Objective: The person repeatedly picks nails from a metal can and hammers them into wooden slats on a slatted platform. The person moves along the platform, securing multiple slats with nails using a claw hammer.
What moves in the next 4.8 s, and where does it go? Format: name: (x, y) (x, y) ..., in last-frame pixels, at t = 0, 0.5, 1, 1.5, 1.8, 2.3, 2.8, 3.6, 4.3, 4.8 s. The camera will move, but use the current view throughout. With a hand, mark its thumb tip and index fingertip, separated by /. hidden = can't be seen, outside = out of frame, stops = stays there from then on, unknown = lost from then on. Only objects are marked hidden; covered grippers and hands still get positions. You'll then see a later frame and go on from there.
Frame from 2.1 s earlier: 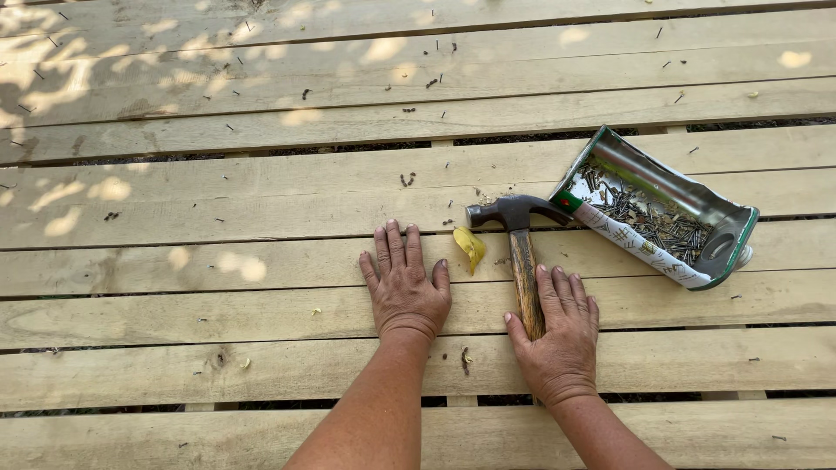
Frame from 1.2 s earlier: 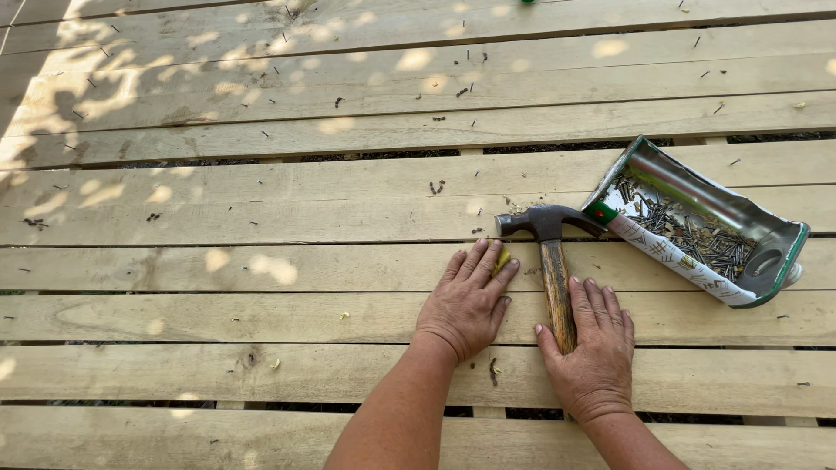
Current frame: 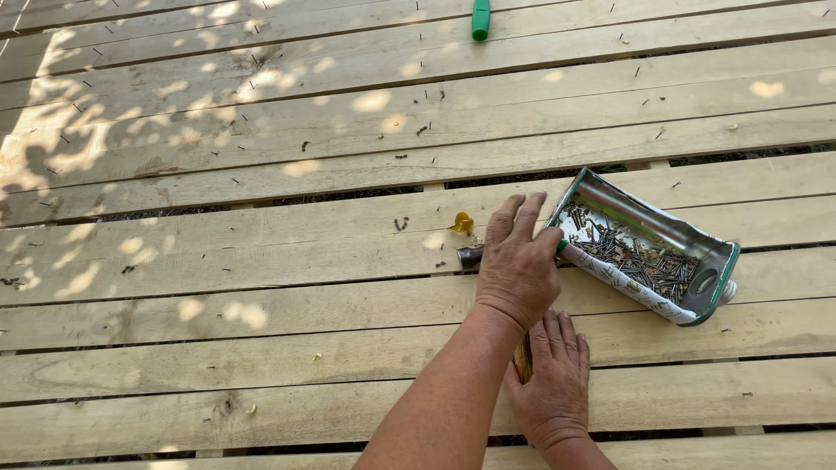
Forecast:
small steel nail: hidden hidden hidden hidden hidden (634, 232) (450, 290) (450, 313) (446, 286) (444, 277)
left hand: (540, 254)/(552, 242) (686, 322)/(660, 312) (638, 281)/(652, 264) (630, 242)/(640, 238) (621, 240)/(636, 217) (632, 231)/(644, 224) (448, 284)/(448, 280) (453, 316)/(457, 312) (447, 278)/(447, 283) (445, 275)/(442, 274)
right hand: (504, 358)/(535, 303) (507, 369)/(542, 315) (501, 371)/(538, 321) (496, 372)/(534, 323) (509, 366)/(544, 319) (507, 368)/(541, 320) (513, 347)/(551, 302) (515, 340)/(552, 299) (513, 345)/(547, 300) (523, 345)/(549, 315)

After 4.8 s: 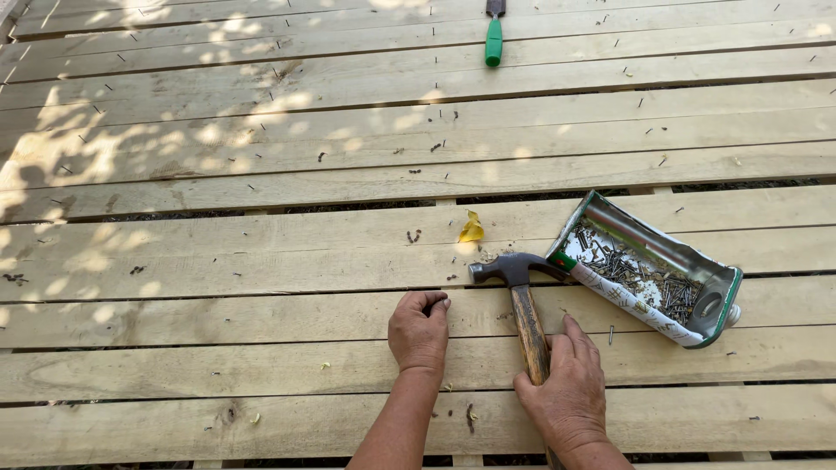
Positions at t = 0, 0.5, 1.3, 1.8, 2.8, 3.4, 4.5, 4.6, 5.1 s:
claw hammer with wooden handle: (526, 313) (523, 329) (511, 347) (503, 347) (502, 340) (504, 333) (498, 312) stops
left hand: (447, 298)/(444, 296) (456, 305)/(455, 310) (459, 307)/(458, 306) (462, 308)/(455, 310) (436, 310)/(434, 313) (433, 310)/(432, 313) (588, 330)/(591, 328) (589, 322)/(584, 323) (593, 334)/(576, 318)
right hand: (523, 372)/(549, 343) (501, 360)/(503, 363) (503, 382)/(523, 387) (498, 386)/(525, 396) (489, 362)/(514, 373) (503, 370)/(521, 384) (486, 351)/(502, 351) (490, 358)/(506, 359) (488, 354)/(500, 350)

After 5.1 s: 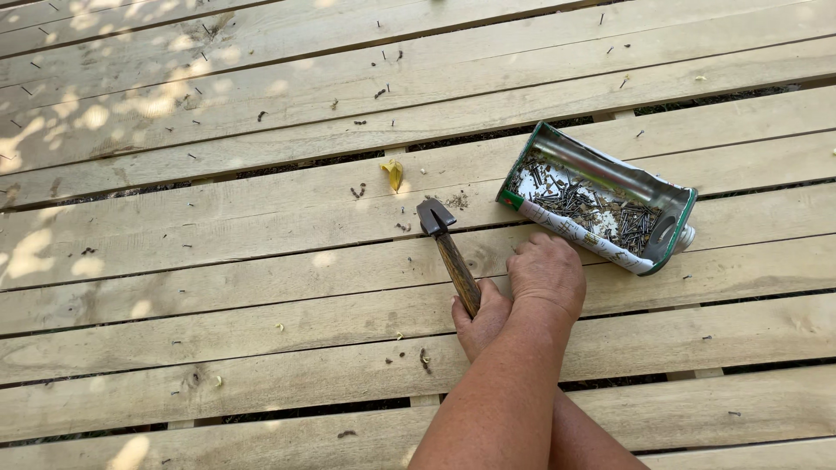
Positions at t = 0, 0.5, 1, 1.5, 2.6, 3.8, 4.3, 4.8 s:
claw hammer with wooden handle: (453, 258) (459, 247) (474, 260) (478, 257) (494, 281) (491, 347) (480, 342) (487, 324)
small steel nail: hidden (513, 252) (420, 304) (423, 301) (427, 301) (425, 305) hidden hidden
left hand: (564, 273)/(548, 259) (507, 259)/(515, 235) (421, 300)/(421, 300) (425, 296)/(425, 298) (431, 301)/(431, 302) (428, 306)/(427, 300) (411, 304)/(413, 302) (412, 302)/(415, 299)
right hand: (455, 302)/(469, 298) (498, 275)/(472, 284) (469, 295)/(488, 292) (472, 296)/(491, 295) (477, 320)/(501, 324) (487, 384)/(505, 380) (484, 377)/(508, 386) (493, 367)/(513, 379)

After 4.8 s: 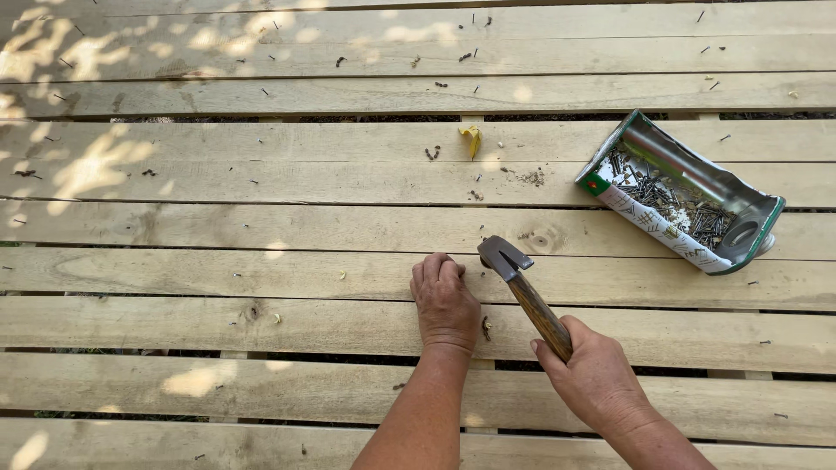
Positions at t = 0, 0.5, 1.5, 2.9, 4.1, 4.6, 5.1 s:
claw hammer with wooden handle: (534, 305) (538, 302) (529, 307) (493, 231) (508, 222) (508, 222) (498, 233)
cut-open metal can of nails: (679, 193) (679, 193) (679, 193) (679, 193) (679, 193) (646, 215) (625, 236)
left hand: (458, 275)/(461, 272) (458, 273)/(462, 270) (460, 272)/(465, 270) (640, 229)/(650, 221) (666, 191)/(663, 195) (632, 246)/(639, 252) (615, 245)/(636, 243)
right hand: (536, 348)/(555, 361) (527, 342)/(547, 355) (534, 352)/(551, 366) (506, 277)/(516, 265) (504, 266)/(510, 251) (507, 272)/(514, 265) (506, 287)/(518, 280)

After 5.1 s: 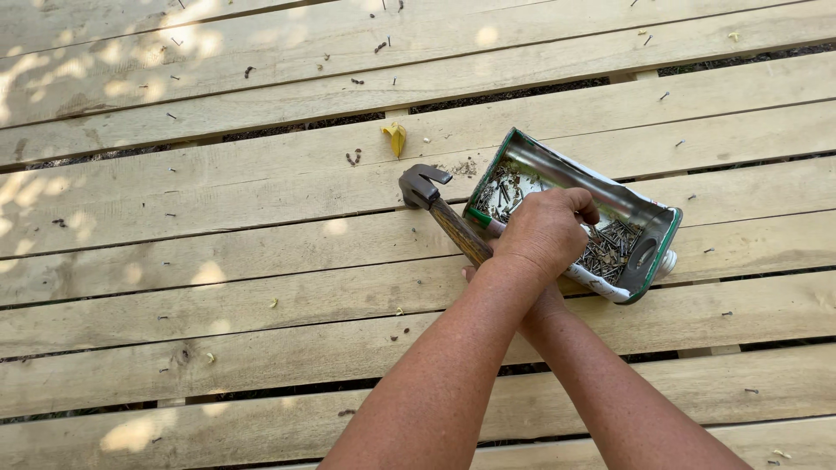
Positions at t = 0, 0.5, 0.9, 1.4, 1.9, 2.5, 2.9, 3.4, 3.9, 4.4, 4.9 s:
claw hammer with wooden handle: (455, 227) (456, 210) (470, 223) (481, 237) (481, 241) (483, 245) (486, 243) (503, 328) (495, 315) (484, 315) (496, 318)
small steel nail: (592, 227) (534, 207) (417, 251) (423, 262) (409, 263) (417, 270) (424, 270) (413, 261) (408, 252) (407, 242) (420, 241)
left hand: (571, 225)/(594, 220) (523, 212)/(534, 199) (416, 249)/(420, 243) (417, 262)/(427, 259) (408, 258)/(410, 260) (404, 282)/(415, 270) (409, 282)/(420, 270) (404, 265)/(411, 261) (401, 256)/(406, 249) (395, 253)/(404, 246) (410, 253)/(419, 243)
right hand: (469, 283)/(482, 273) (482, 264)/(494, 262) (479, 265)/(498, 252) (491, 271)/(509, 269) (490, 282)/(511, 278) (489, 280)/(507, 281) (476, 288)/(496, 290) (469, 357)/(485, 383) (463, 346)/(481, 367) (455, 351)/(465, 373) (466, 358)/(486, 368)

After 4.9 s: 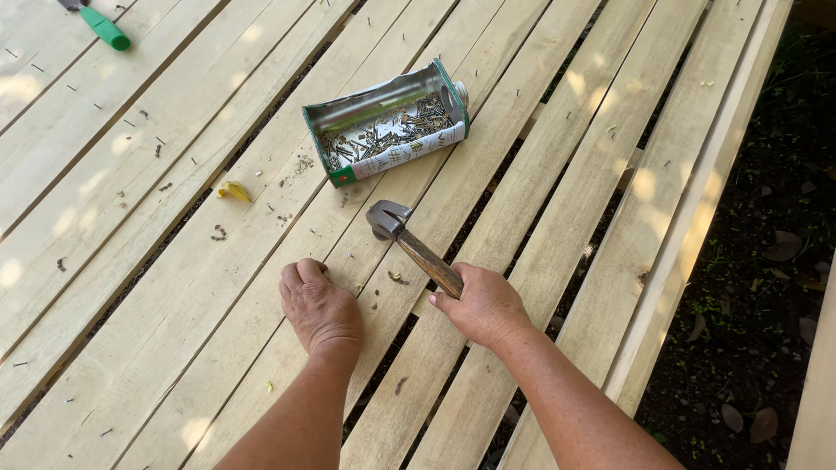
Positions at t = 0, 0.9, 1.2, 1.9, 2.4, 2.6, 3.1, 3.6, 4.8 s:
claw hammer with wooden handle: (421, 255) (472, 281) (488, 297) (488, 302) (488, 300) (487, 302) (491, 315) (492, 316) (465, 301)
small steel nail: (324, 268) (342, 245) (362, 240) (430, 245) (447, 273) (412, 244) (433, 252) stops
left hand: (326, 283)/(325, 270) (344, 261)/(343, 248) (358, 248)/(362, 242) (423, 243)/(430, 238) (437, 280)/(444, 278) (409, 241)/(416, 239) (431, 250)/(432, 251) (433, 253)/(435, 251) (434, 259)/(435, 260)
right hand: (430, 297)/(451, 291) (457, 328)/(475, 334) (463, 337)/(485, 341) (470, 345)/(484, 353) (468, 339)/(486, 346) (470, 349)/(487, 358) (470, 359)/(488, 372) (469, 360)/(485, 374) (447, 346)/(471, 345)

